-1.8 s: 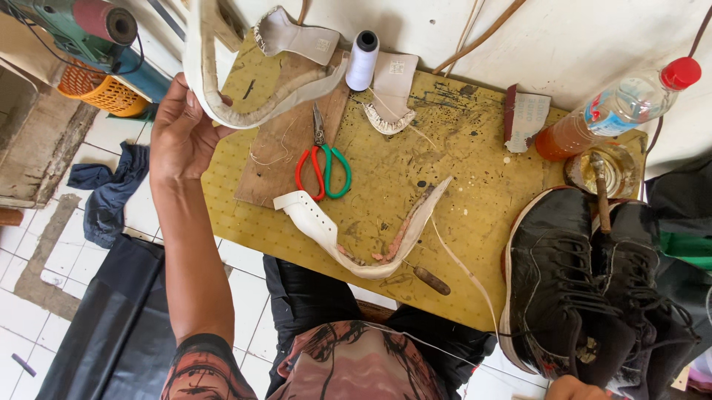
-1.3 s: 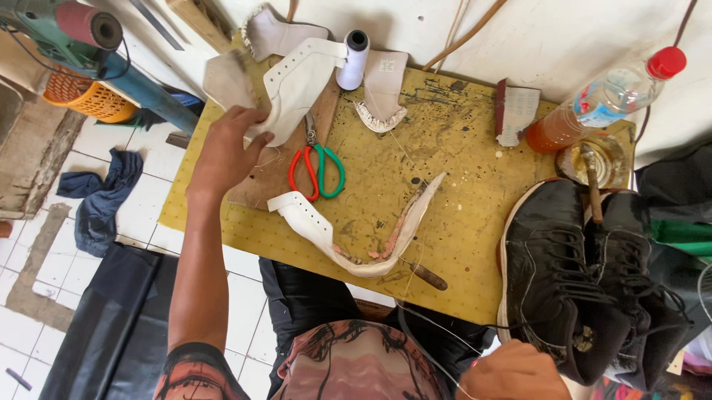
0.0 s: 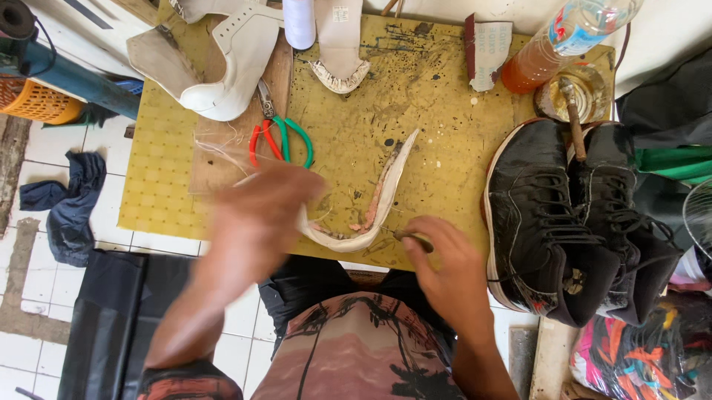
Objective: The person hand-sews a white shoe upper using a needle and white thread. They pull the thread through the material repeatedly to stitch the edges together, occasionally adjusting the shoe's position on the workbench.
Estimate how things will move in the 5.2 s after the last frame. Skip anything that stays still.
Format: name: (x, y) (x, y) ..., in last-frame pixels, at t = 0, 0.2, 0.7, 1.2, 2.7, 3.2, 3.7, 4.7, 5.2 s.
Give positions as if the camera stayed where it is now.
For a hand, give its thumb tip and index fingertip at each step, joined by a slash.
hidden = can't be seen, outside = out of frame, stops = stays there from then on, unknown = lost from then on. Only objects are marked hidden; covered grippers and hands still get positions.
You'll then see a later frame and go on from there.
white shoe upper with pink-edged lining: (356, 239) (364, 232) (363, 239) (362, 240) (357, 251) (369, 244) (361, 229) stops
stitching awl with brown handle: (418, 240) (396, 235) hidden hidden hidden hidden (541, 356) (446, 287) (409, 259)
white sewing thread: (320, 216) (311, 196) (302, 193) (398, 226) (398, 243) (439, 241) (429, 240) (397, 204) (382, 186)
left hand: (281, 214)/(307, 194) (360, 225)/(365, 228) (356, 228)/(362, 231) (353, 222)/(358, 224) (313, 171)/(322, 157) (385, 245)/(369, 233) (373, 224)/(357, 210) (378, 234)/(365, 223) (368, 223)/(366, 217)
right hand: (408, 240)/(409, 231) (386, 237)/(386, 229) (387, 228)/(384, 237) (430, 233)/(421, 235) (507, 309)/(487, 288) (498, 311)/(501, 260) (503, 332)/(499, 286) (441, 265)/(453, 254) (392, 237)/(383, 225)

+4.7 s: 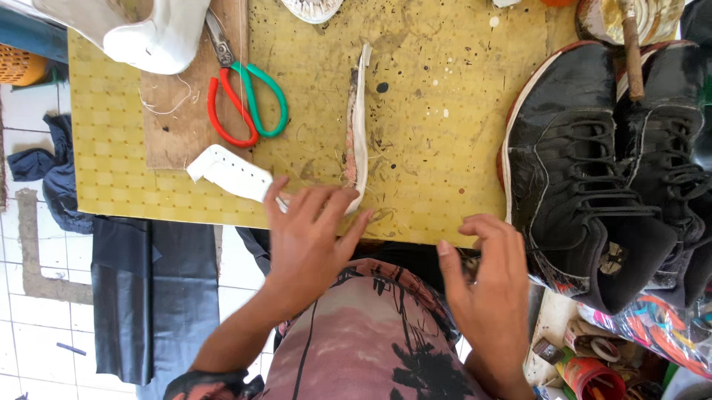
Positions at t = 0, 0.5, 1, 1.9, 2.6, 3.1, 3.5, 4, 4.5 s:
white shoe upper with pink-edged lining: (352, 200) (350, 193) (351, 193) (351, 190) (351, 186) stops
stitching awl with brown handle: (453, 262) (408, 228) (400, 212) (396, 197) (393, 193) (390, 200) (399, 201) (398, 199) (403, 193)
white sewing thread: (391, 172) (371, 150) stops
left hand: (369, 208)/(353, 196) (358, 193)/(354, 186) (356, 187)/(356, 185) (354, 189)/(355, 188) (353, 188)/(351, 184) (357, 186)/(355, 185) stops
right hand: (446, 244)/(462, 229) (386, 214)/(374, 198) (377, 189)/(360, 178) (375, 185)/(357, 173) (368, 178)/(342, 166) (374, 181)/(355, 167) (374, 180)/(358, 185) (376, 181)/(361, 187) (375, 179)/(360, 178)

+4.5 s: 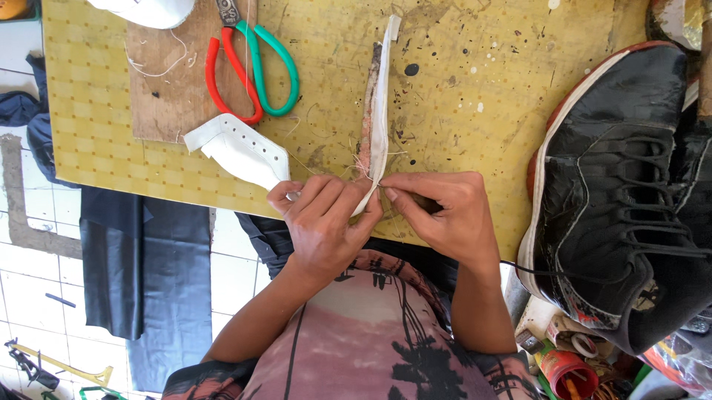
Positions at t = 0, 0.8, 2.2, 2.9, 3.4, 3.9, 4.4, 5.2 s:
white shoe upper with pink-edged lining: (369, 184) (367, 187) (367, 198) (369, 199) (366, 200) (370, 199) (366, 200) (361, 209)
stitching awl with brown handle: (425, 203) (420, 206) (417, 207) (408, 205) (413, 213) hidden hidden hidden
white sewing thread: (396, 152) (396, 152) (398, 162) (401, 163) (405, 188) (409, 212) (389, 216) (451, 213)
left hand: (372, 186)/(371, 195) (371, 185)/(367, 192) (369, 185)/(371, 178) (369, 185)/(375, 187) (357, 192)/(364, 194) (363, 180)/(355, 179) (334, 167)/(357, 167) (298, 168)/(323, 182)
right hand: (394, 183)/(378, 181) (384, 182)/(361, 171) (394, 194)/(392, 192) (394, 192)/(386, 194) (391, 189)/(379, 194) (440, 223)/(434, 227) (398, 235)/(395, 215) (653, 334)/(674, 336)

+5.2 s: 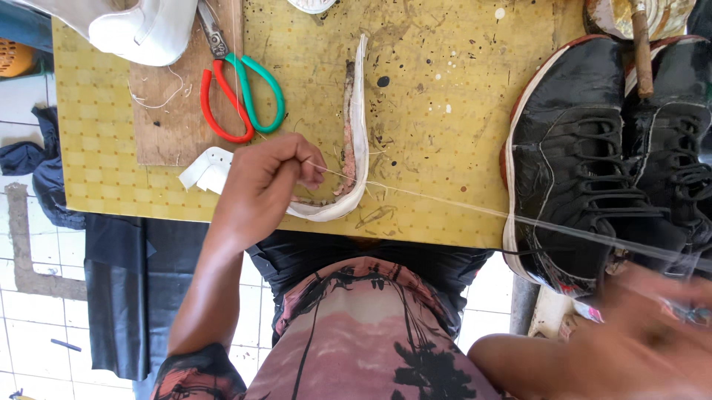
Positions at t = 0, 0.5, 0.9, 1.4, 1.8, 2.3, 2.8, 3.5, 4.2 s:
white shoe upper with pink-edged lining: (347, 202) (350, 202) (354, 195) (359, 192) (357, 200) (360, 198) (355, 201) (346, 215) (319, 219)
stitching awl with brown handle: hidden hidden (411, 232) (419, 274) (421, 274) (423, 271) (412, 256) (396, 233) (372, 246)
white sewing thread: (428, 198) (373, 191) (373, 200) (373, 225) (373, 225) (376, 224) (411, 202) (411, 202) (345, 242)
left hand: (287, 169)/(310, 180) (317, 196)/(327, 205) (362, 200)/(359, 173) (364, 191)/(358, 180) (360, 184)/(358, 184) (363, 181)/(361, 184) (335, 161)/(325, 164) (335, 225)/(335, 226) (315, 253)/(306, 252)
right hand: (634, 298)/(650, 294) (389, 214)/(400, 170) (387, 210)/(371, 209) (387, 263)/(370, 258) (390, 262)/(373, 256) (394, 261)/(377, 256) (444, 203)/(456, 171) (364, 224)/(378, 204) (336, 247)/(366, 221)

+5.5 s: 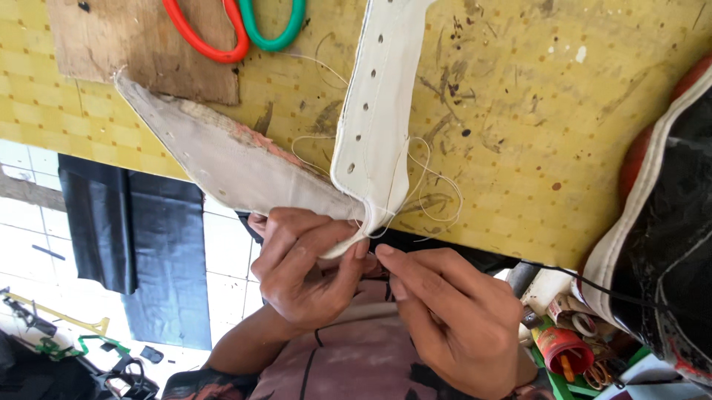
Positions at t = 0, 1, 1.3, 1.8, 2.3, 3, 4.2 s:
white shoe upper with pink-edged lining: (362, 206) (364, 206) (369, 209) (368, 207) (370, 209) (356, 216) (378, 228)
stitching awl with brown handle: hidden hidden (419, 276) (426, 277) (425, 272) (442, 250) hidden
white sewing thread: (434, 183) (434, 183) (434, 183) (434, 183) (434, 183) (434, 183) (368, 264)
left hand: (358, 230)/(352, 227) (358, 228)/(359, 228) (360, 228)/(359, 231) (363, 224)/(360, 227) (361, 223)/(360, 226) (318, 229)/(347, 199) (332, 280)/(346, 287)
right hand: (402, 276)/(387, 248) (407, 257)/(378, 237) (394, 256)/(379, 232) (390, 235)/(370, 221) (391, 226)/(379, 223) (411, 227)/(411, 222) (437, 283)/(434, 286)

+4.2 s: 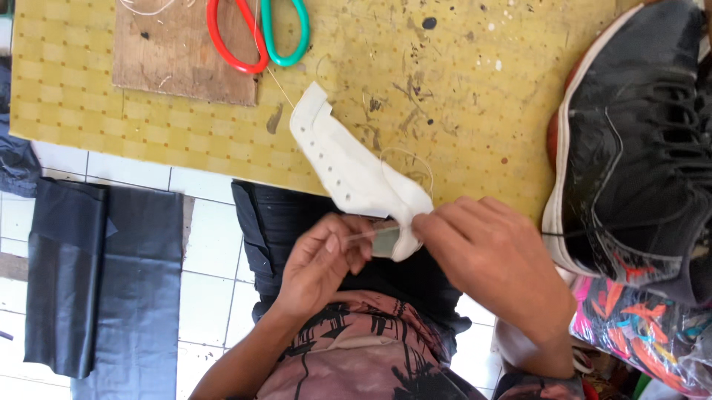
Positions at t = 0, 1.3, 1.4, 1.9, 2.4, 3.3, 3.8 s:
white shoe upper with pink-edged lining: (373, 187) (392, 188) (393, 188) (397, 193) stops
stitching awl with brown handle: hidden hidden hidden hidden hidden (493, 309) (496, 287)
white sewing thread: (365, 233) (421, 187) (421, 189) (422, 192) (423, 197) (471, 271) (410, 248)
left hand: (336, 238)/(348, 248) (419, 237)/(423, 238) (420, 237)/(424, 237) (422, 241)/(425, 239) (422, 245)/(425, 244) (426, 251)/(420, 232) (436, 257)/(428, 243)
right hand: (425, 228)/(422, 229) (474, 254)/(448, 239) (474, 258)/(451, 244) (485, 265)/(459, 254) (481, 264)/(463, 263) (490, 280)/(473, 288) (458, 279)/(446, 281)

